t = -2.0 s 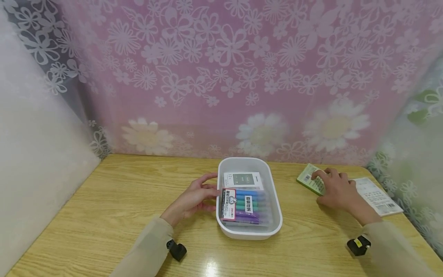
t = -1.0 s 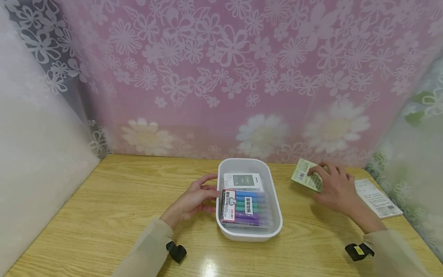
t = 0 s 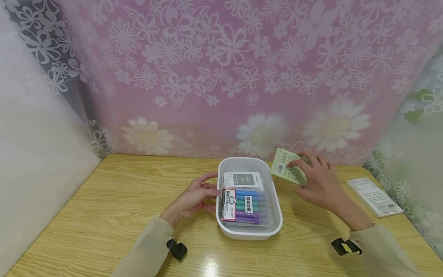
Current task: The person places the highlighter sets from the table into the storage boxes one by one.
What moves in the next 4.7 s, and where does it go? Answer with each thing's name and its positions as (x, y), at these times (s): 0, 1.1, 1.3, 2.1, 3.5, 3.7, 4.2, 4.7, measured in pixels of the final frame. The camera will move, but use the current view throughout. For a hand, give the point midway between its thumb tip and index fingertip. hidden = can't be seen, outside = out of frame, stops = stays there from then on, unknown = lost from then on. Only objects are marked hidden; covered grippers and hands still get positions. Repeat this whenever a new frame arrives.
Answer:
green highlighter pack: (291, 168) (255, 168) (251, 171) (242, 176) (245, 179) stops
right hand: (298, 176) (264, 176) (259, 178) (252, 182) (256, 181) (258, 180) (270, 181) (283, 177)

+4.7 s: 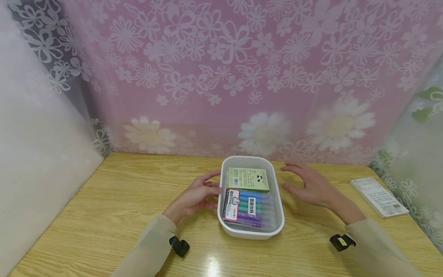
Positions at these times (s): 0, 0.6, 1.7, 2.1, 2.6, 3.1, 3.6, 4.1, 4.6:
white highlighter pack: (379, 197) (379, 197) (379, 197) (379, 197) (379, 197) (377, 196) (369, 195) (350, 184) (328, 175)
right hand: (286, 177) (301, 177) (331, 178) (342, 178) (355, 181) (355, 183) (353, 189) (343, 183) (333, 181)

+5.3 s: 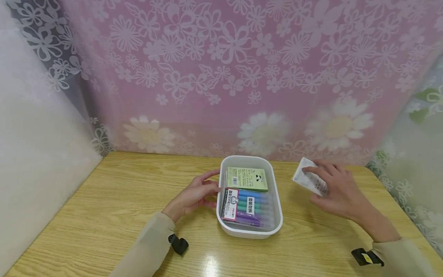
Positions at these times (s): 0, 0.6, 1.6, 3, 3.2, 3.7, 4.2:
white highlighter pack: (314, 178) (296, 174) (266, 165) (246, 173) (244, 173) (241, 176) (246, 168)
right hand: (311, 182) (298, 179) (269, 174) (248, 181) (248, 182) (248, 184) (249, 180)

